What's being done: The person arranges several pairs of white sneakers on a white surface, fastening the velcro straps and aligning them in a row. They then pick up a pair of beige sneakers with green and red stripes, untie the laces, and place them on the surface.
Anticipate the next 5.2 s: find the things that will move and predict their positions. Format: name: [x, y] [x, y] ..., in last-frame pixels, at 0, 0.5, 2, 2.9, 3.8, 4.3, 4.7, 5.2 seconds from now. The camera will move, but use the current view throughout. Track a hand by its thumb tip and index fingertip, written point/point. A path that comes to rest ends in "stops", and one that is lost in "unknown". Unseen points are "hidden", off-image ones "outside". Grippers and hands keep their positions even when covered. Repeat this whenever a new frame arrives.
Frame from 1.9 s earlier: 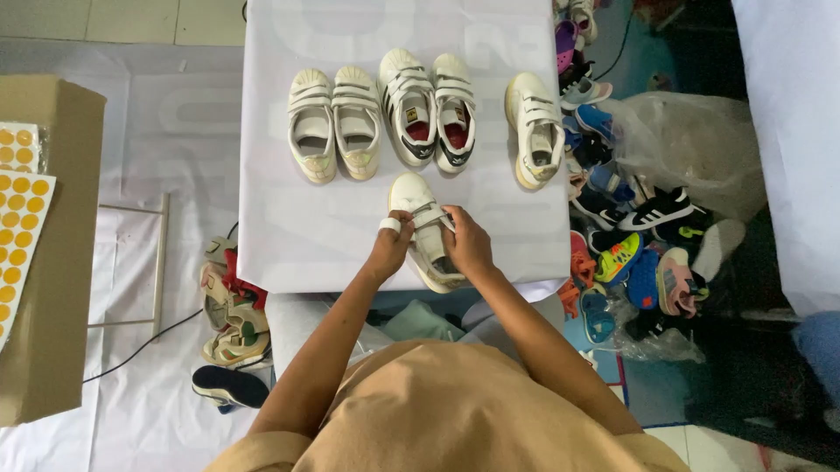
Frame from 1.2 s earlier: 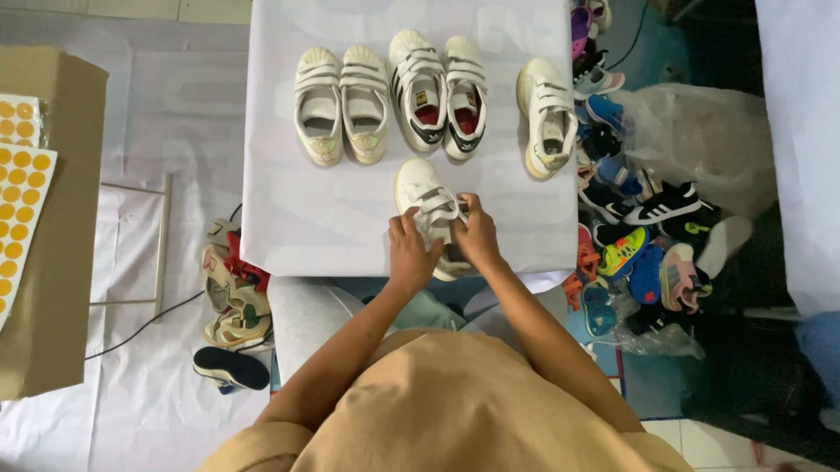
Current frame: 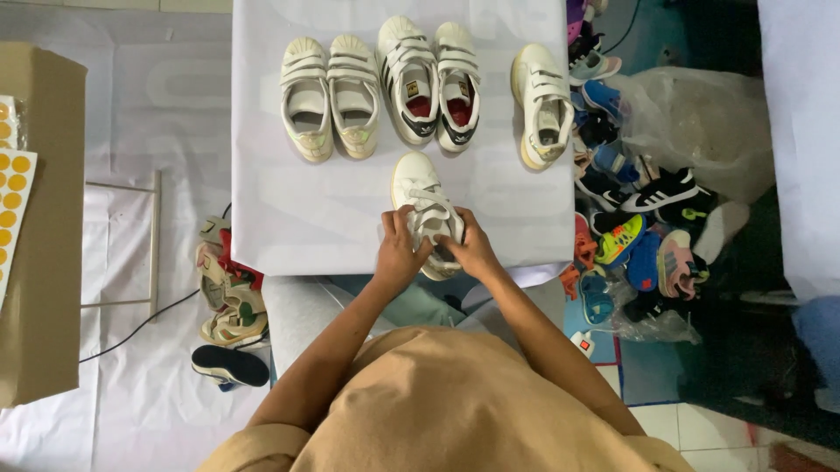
left hand: [425, 241]/[410, 207] [426, 241]/[411, 207] [424, 237]/[427, 215] [422, 236]/[427, 217] [423, 232]/[433, 214] stops

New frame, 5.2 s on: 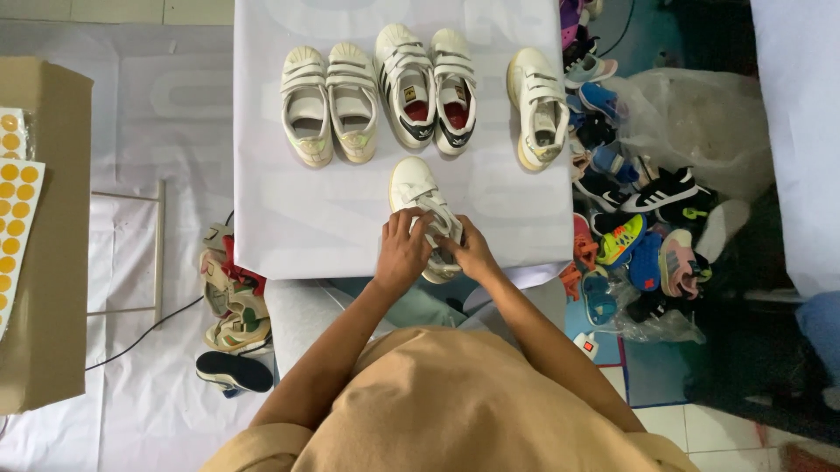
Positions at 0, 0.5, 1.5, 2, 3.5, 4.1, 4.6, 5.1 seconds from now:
left hand: [422, 237]/[433, 218] [425, 222]/[423, 208] [435, 226]/[447, 200] [433, 229]/[441, 202] [435, 227]/[432, 218] [418, 205]/[434, 200] [422, 207]/[416, 212] [422, 205]/[423, 212]

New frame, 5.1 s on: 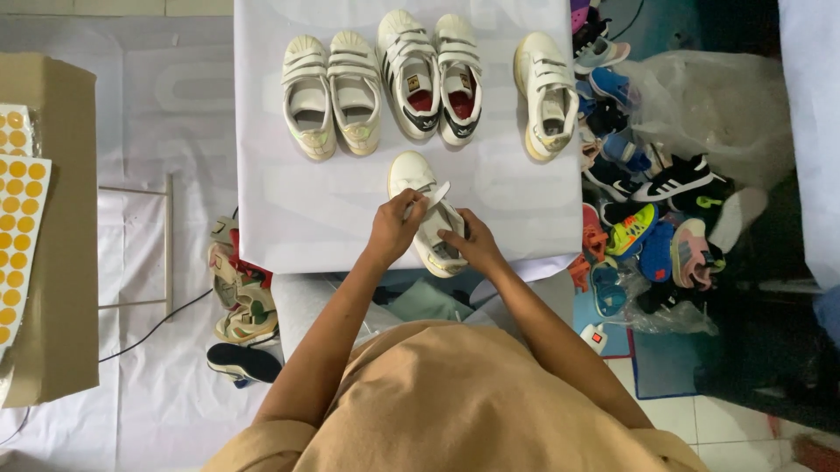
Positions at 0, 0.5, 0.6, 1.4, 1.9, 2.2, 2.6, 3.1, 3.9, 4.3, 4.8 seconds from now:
white velcro sneaker: [428, 214] [428, 213] [428, 213] [439, 196] [420, 199] stops
left hand: [423, 201]/[424, 207] [423, 203]/[424, 209] [424, 204]/[425, 206] [442, 220]/[448, 203] [436, 231]/[432, 223] [438, 205]/[438, 225] [433, 215]/[431, 229] [441, 217]/[435, 221] [430, 208]/[433, 212] [436, 201]/[446, 207] [432, 205]/[426, 206]
right hand: [439, 233]/[445, 217] [440, 231]/[445, 218] [439, 232]/[445, 217] [471, 196]/[472, 190] [438, 218]/[451, 201] [436, 218]/[450, 201] [437, 221]/[450, 202] [435, 225]/[450, 202] [450, 208]/[451, 199] [453, 206]/[454, 187] [449, 208]/[446, 194]

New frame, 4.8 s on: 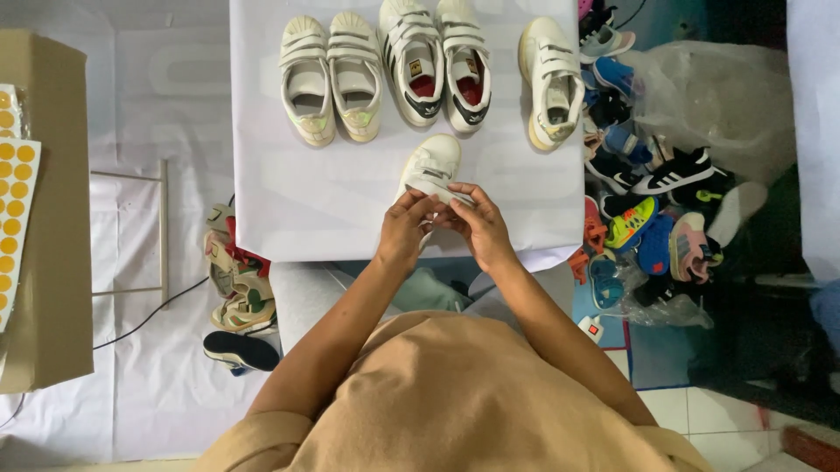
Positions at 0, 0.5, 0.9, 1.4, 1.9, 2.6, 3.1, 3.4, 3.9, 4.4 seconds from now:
left hand: [435, 198]/[428, 199] [437, 191]/[441, 191] [445, 202]/[439, 181] [429, 201]/[426, 182] [447, 214]/[436, 205] [448, 212]/[435, 203] [443, 215]/[425, 209] stops
right hand: [451, 201]/[449, 187] [441, 211]/[441, 193] [442, 224]/[447, 204] [440, 214]/[450, 204] [447, 213]/[448, 204] [446, 215]/[447, 204] [437, 222]/[449, 203] [435, 225]/[449, 202] [435, 226]/[447, 202] [449, 203]/[446, 220]

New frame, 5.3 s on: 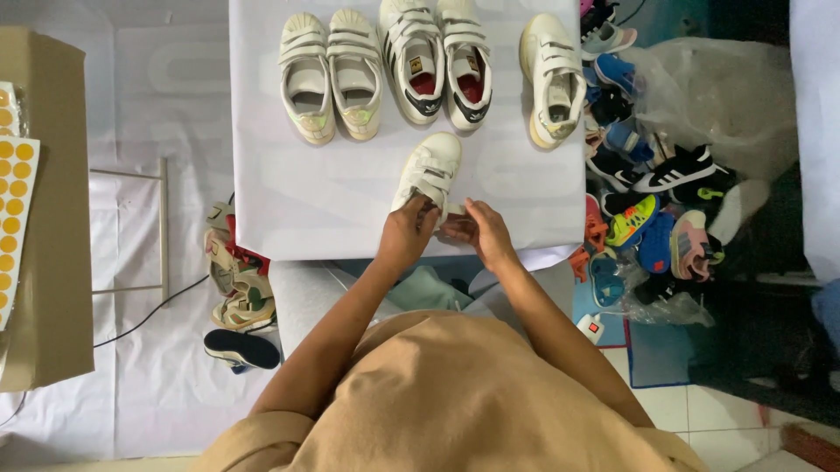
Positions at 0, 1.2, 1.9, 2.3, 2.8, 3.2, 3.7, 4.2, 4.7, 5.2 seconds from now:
white velcro sneaker: [424, 190] [434, 204] stops
left hand: [438, 212]/[431, 206] [426, 224]/[435, 189] [427, 226]/[423, 194] [431, 226]/[418, 200] [431, 226]/[418, 200] [431, 225]/[425, 205] [432, 224]/[418, 206] [431, 223]/[419, 213] [432, 223]/[422, 212] [415, 207]/[421, 194]
right hand: [468, 200]/[465, 214] [485, 197]/[481, 206] [469, 201]/[474, 201] [454, 204]/[449, 198] [451, 206]/[437, 203] [453, 208]/[441, 203] [455, 209]/[441, 204] [455, 210]/[442, 206] [460, 209]/[445, 193] [462, 192]/[454, 183]

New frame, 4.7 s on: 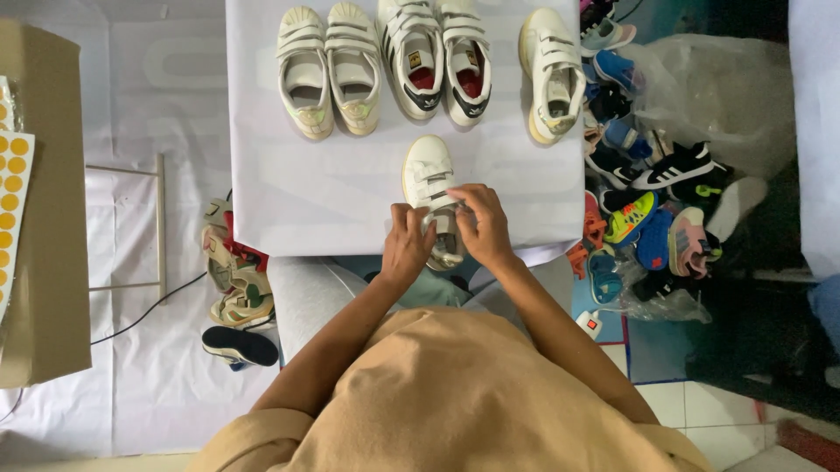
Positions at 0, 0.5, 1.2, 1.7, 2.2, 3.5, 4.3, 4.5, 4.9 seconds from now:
left hand: [432, 221]/[423, 211] [415, 206]/[421, 192] [418, 201]/[421, 195] [420, 198]/[421, 193] [426, 201]/[416, 205] [425, 199]/[423, 201] [419, 201]/[418, 209] stops
right hand: [460, 208]/[445, 192] [462, 191]/[455, 181] [441, 194]/[441, 182] [439, 194]/[441, 182] [434, 199]/[436, 187] [436, 201]/[436, 188] [435, 207]/[434, 192] [436, 206]/[435, 191] [443, 210]/[449, 188]

